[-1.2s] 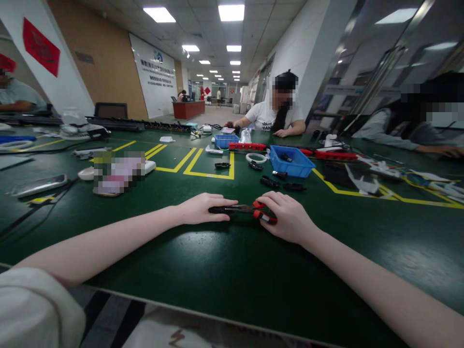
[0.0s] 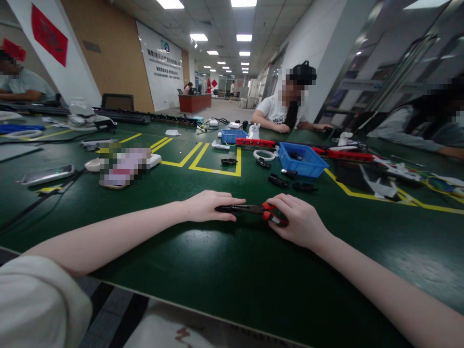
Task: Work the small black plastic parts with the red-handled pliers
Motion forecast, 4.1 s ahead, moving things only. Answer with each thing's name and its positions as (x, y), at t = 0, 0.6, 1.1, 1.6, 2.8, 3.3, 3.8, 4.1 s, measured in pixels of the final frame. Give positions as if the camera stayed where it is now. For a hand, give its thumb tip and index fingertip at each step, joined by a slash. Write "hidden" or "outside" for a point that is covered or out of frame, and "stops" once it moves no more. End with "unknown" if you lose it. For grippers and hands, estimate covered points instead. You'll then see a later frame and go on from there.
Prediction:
left hand: (234, 219)/(246, 200) (235, 219)/(245, 202) (235, 221)/(245, 205) (235, 219)/(243, 204) (235, 219)/(243, 206) (235, 217)/(242, 203) (235, 219)/(238, 205) (235, 219)/(237, 207)

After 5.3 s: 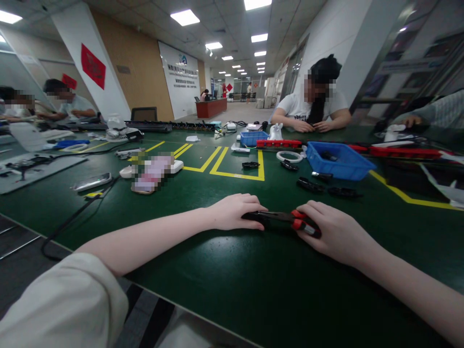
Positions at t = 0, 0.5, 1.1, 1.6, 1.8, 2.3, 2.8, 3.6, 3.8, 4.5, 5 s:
left hand: (263, 230)/(268, 213) (261, 230)/(265, 215) (258, 223)/(265, 218) (259, 224)/(265, 221) (259, 225)/(265, 222) (260, 227)/(264, 220) (260, 227)/(262, 217) (258, 224)/(265, 213) (258, 223)/(266, 212) (258, 222)/(269, 214) (257, 218)/(269, 214)

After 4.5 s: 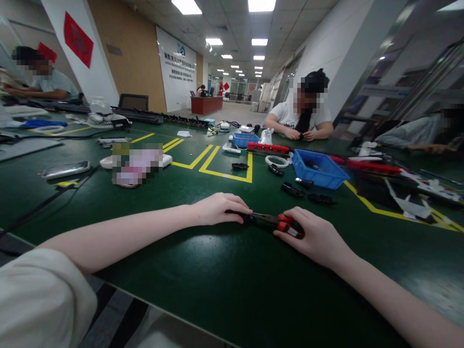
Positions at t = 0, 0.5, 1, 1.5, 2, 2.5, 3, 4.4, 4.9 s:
left hand: (242, 221)/(253, 214) (242, 217)/(254, 214) (239, 213)/(249, 215) (239, 220)/(254, 218) (242, 223)/(251, 218) (242, 223)/(252, 219) (243, 225)/(254, 214) (251, 236)/(255, 220) (250, 234)/(250, 221)

